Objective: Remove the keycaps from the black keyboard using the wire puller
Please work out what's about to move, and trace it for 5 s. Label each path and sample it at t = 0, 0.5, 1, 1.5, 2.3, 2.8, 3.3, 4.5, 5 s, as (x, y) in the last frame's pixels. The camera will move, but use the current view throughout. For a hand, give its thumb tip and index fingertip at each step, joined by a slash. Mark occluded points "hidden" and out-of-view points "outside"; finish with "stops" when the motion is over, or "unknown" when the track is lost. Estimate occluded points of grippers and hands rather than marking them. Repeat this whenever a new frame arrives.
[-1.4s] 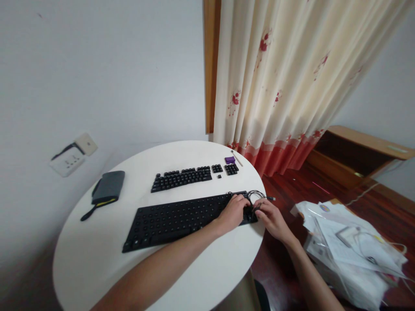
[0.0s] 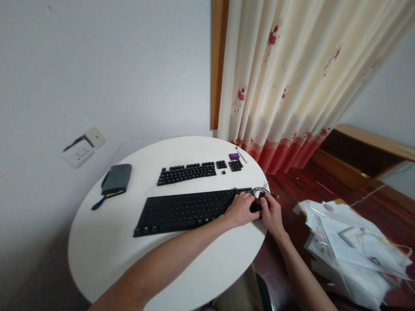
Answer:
wire keycap puller with black handle: (261, 196) (261, 196) (262, 191) (266, 190) (267, 191) (267, 191) (267, 190) (269, 191) (226, 189)
left hand: (262, 214)/(258, 206) (259, 209)/(258, 203) (254, 209)/(260, 201) (257, 205)/(257, 194) (251, 175)/(246, 170) (249, 172)/(244, 168) (247, 172)/(243, 164) (165, 183)/(169, 184) (139, 234)/(145, 228)
right hand: (261, 198)/(261, 204) (261, 197)/(259, 203) (261, 193)/(260, 201) (266, 192)/(262, 200) (266, 193)/(261, 200) (266, 193)/(261, 201) (266, 193)/(261, 201) (267, 192)/(262, 199) (224, 193)/(223, 199)

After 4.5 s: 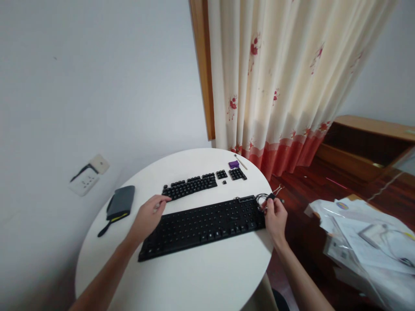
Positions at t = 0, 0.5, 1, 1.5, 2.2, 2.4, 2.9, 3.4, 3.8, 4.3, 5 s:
wire keycap puller with black handle: (271, 197) (226, 201) (155, 226) (143, 254) (141, 261) (141, 256) (147, 242) (175, 208) (177, 210) (176, 210) (181, 207)
small black keycap: (143, 255) hidden hidden hidden hidden hidden hidden (168, 218) (168, 222) (168, 224) (167, 227)
left hand: (166, 202)/(170, 201) (144, 257)/(150, 250) (149, 277)/(151, 269) (149, 279)/(147, 271) (150, 278)/(145, 280) (150, 276)/(146, 278) (147, 262)/(147, 255) (168, 222)/(172, 213) (168, 224)/(176, 215) (164, 221)/(172, 215) (169, 229)/(170, 228)
right hand: (269, 199)/(266, 207) (224, 205)/(224, 212) (152, 232)/(158, 238) (142, 261)/(152, 266) (144, 267)/(150, 269) (143, 263)/(151, 264) (145, 249)/(151, 254) (173, 213)/(173, 218) (173, 214)/(173, 219) (171, 215)/(171, 219) (174, 209)/(178, 215)

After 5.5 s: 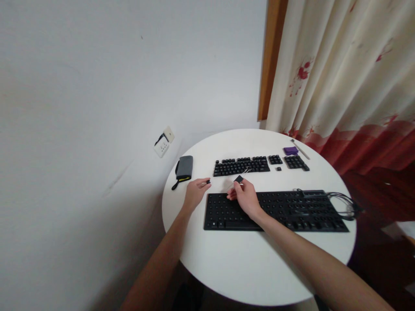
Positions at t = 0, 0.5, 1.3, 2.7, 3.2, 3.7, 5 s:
wire keycap puller with black handle: (239, 180) (237, 180) (234, 182) (216, 205) (213, 217) (214, 207) (231, 186)
small black keycap: (208, 181) (216, 179) stops
left hand: (211, 184)/(211, 179) (217, 182)/(218, 180) (219, 181)/(212, 177) (204, 214)/(207, 212) (219, 233)/(214, 228) (218, 227)/(217, 225) (225, 192)/(229, 191)
right hand: (233, 180)/(234, 185) (231, 182)/(232, 187) (229, 184)/(229, 189) (215, 212)/(222, 218) (214, 224)/(216, 231) (214, 212)/(218, 219) (231, 188)/(229, 195)

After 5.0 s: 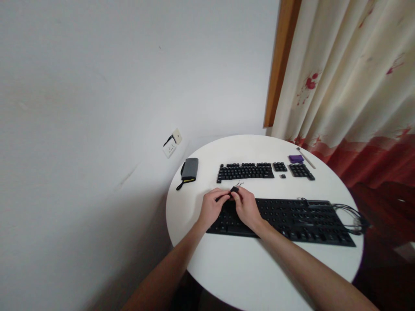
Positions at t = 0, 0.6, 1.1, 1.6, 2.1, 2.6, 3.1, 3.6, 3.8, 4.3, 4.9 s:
wire keycap puller with black handle: (234, 190) (238, 186) (245, 182) (250, 178) (249, 178) (248, 178) (248, 179) (247, 179) (247, 179) (234, 189) (222, 220)
left hand: (229, 196)/(232, 195) (228, 200)/(233, 197) (220, 185)/(220, 180) (228, 188)/(227, 186) (225, 185)/(225, 181) (224, 184)/(222, 171) (224, 184)/(221, 171) (226, 184)/(220, 168) (226, 184)/(220, 169) (216, 198)/(220, 196) (221, 238)/(221, 225)
right hand: (234, 192)/(232, 198) (234, 189)/(233, 195) (240, 181)/(238, 189) (245, 178)/(243, 186) (244, 178)/(243, 186) (244, 178)/(242, 186) (243, 178)/(241, 187) (242, 180)/(240, 188) (242, 180)/(240, 188) (231, 194)/(232, 202) (223, 226)/(225, 232)

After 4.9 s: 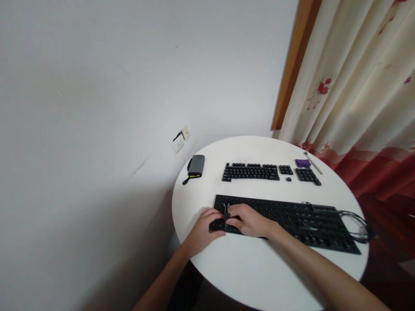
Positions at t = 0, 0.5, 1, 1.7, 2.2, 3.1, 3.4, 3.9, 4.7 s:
wire keycap puller with black handle: (227, 215) (228, 217) (229, 205) (249, 190) (266, 181) (260, 186) (265, 183) (261, 185) (267, 181)
small black keycap: hidden hidden hidden hidden (251, 188) hidden hidden hidden (236, 183)
left hand: (225, 233)/(225, 221) (232, 231)/(228, 226) (230, 227)/(228, 225) (237, 201)/(242, 196) (252, 188)/(256, 185) (248, 186)/(253, 186) (249, 192)/(254, 188) (247, 196)/(252, 194) (243, 189)/(237, 185)
right hand: (227, 222)/(229, 228) (226, 223)/(229, 224) (226, 212)/(229, 219) (244, 191)/(242, 200) (261, 180)/(256, 186) (254, 184)/(248, 187) (259, 181)/(255, 187) (254, 183)/(253, 191) (262, 178)/(259, 186)

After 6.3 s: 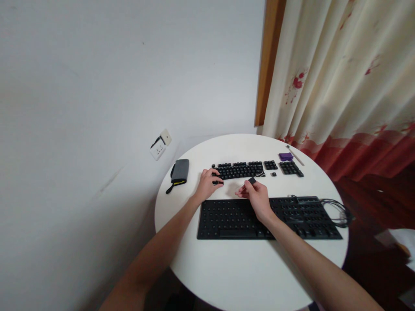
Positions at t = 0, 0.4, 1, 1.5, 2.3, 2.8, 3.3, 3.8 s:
wire keycap puller with black handle: (252, 181) (252, 180) (252, 181) (252, 180) (252, 180) (246, 184) stops
left hand: (223, 185)/(223, 183) (222, 185)/(223, 177) (221, 184)/(221, 175) (214, 184)/(212, 171) (249, 244)/(251, 233) (250, 240)/(250, 232) (248, 237)/(249, 232) (249, 236)/(249, 231)
right hand: (245, 179)/(244, 188) (245, 180)/(244, 189) (244, 180)/(243, 189) (245, 179)/(244, 189) (245, 179)/(243, 189) (241, 185)/(239, 195) stops

